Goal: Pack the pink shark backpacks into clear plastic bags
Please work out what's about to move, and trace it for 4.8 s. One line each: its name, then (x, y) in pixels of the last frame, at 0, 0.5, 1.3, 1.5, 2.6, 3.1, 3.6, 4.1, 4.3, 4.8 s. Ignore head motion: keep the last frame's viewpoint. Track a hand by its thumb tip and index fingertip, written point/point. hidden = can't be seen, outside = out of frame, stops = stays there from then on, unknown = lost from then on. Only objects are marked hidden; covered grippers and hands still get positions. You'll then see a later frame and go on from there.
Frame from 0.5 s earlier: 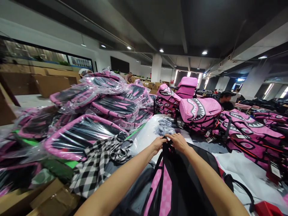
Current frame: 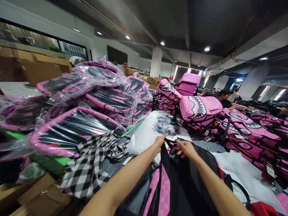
pink shark backpack: (187, 183) (185, 180) (189, 191) (189, 191) (191, 196) (193, 202) (186, 185) (181, 185) (185, 189) (181, 195)
left hand: (166, 133)/(167, 137) (159, 141)/(157, 142) (187, 135)/(183, 138) (192, 146)/(188, 147) (226, 180)/(229, 172) (216, 191)/(215, 200) (179, 143)/(178, 143) (189, 145)/(188, 143) (184, 156)/(185, 149) (185, 156)/(182, 152)
right hand: (177, 139)/(177, 143) (169, 152)/(171, 157) (177, 194)/(174, 191) outside (251, 201)/(252, 200) (232, 162)/(232, 160) (198, 155)/(199, 148) (199, 157)/(201, 151) (199, 164)/(200, 156) (192, 159)/(193, 158)

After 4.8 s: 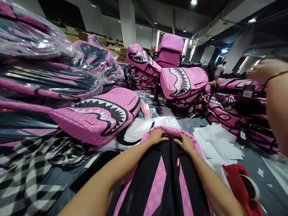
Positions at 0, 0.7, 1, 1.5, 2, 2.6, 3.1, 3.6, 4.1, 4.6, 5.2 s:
pink shark backpack: (166, 177) (172, 171) (171, 164) (170, 182) (170, 183) (170, 184) (178, 178) (179, 158) (179, 147) (178, 148) (177, 180)
clear plastic bag: hidden hidden hidden hidden hidden hidden hidden hidden (146, 130) (159, 102) (177, 146)
left hand: (169, 139)/(165, 135) (178, 158)/(177, 143) (178, 159)/(178, 144) (172, 145)/(173, 138) outside/(183, 214) outside/(172, 212) (183, 177)/(182, 156) (183, 173)/(185, 157) (177, 159)/(184, 152) (179, 164)/(183, 154) (175, 159)/(174, 162)
right hand: (176, 140)/(178, 138) (191, 135)/(189, 128) (186, 133)/(188, 131) (168, 196)/(161, 188) (167, 178)/(164, 170) (170, 174)/(166, 171) unknown

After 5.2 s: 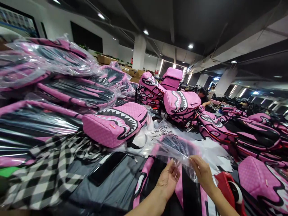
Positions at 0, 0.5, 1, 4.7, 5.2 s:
pink shark backpack: (173, 177) (173, 177) (173, 177) (166, 187) (169, 182)
clear plastic bag: (176, 147) (170, 156) (163, 168) (167, 187) (169, 185)
left hand: (173, 159)/(173, 161) (167, 176)/(161, 181) (138, 194)/(128, 208) unknown
right hand: (190, 160)/(186, 162) (175, 186)/(176, 176) (177, 157)/(175, 161) outside/(207, 215) unknown

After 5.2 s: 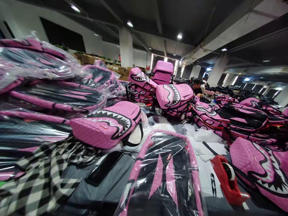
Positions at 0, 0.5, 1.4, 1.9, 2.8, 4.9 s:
pink shark backpack: (168, 171) (170, 166) (171, 146) stops
clear plastic bag: (168, 173) (170, 171) (166, 154) (166, 154) (166, 154) (163, 169)
hang tag with barcode: hidden hidden (181, 201) outside outside hidden

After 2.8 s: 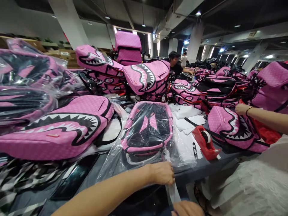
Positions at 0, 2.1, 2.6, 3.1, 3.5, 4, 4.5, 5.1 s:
clear plastic bag: (146, 139) (145, 155) (149, 153) (147, 151) (148, 150) (148, 146) (154, 145) (151, 144)
left hand: (174, 178)/(169, 182) (87, 203)/outside (98, 184)/(95, 195) (96, 181)/(97, 186) (93, 180)/(96, 175) (95, 183)/(93, 192) (100, 167)/(102, 167) (140, 173)/(139, 176)
right hand: (177, 201)/(173, 194) (199, 200)/(205, 206) (187, 178)/(188, 182) unknown

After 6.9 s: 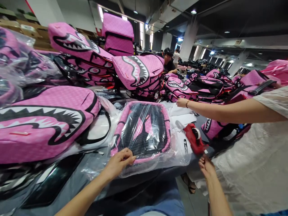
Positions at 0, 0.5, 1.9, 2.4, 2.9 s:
clear plastic bag: (143, 140) (143, 140) (149, 138) stops
left hand: (137, 156)/(130, 166) (136, 157)/(133, 164) (119, 154)/(114, 162) (118, 155)/(113, 162) (120, 154)/(116, 162)
right hand: (205, 151)/(206, 159) (150, 158)/(158, 156) unknown

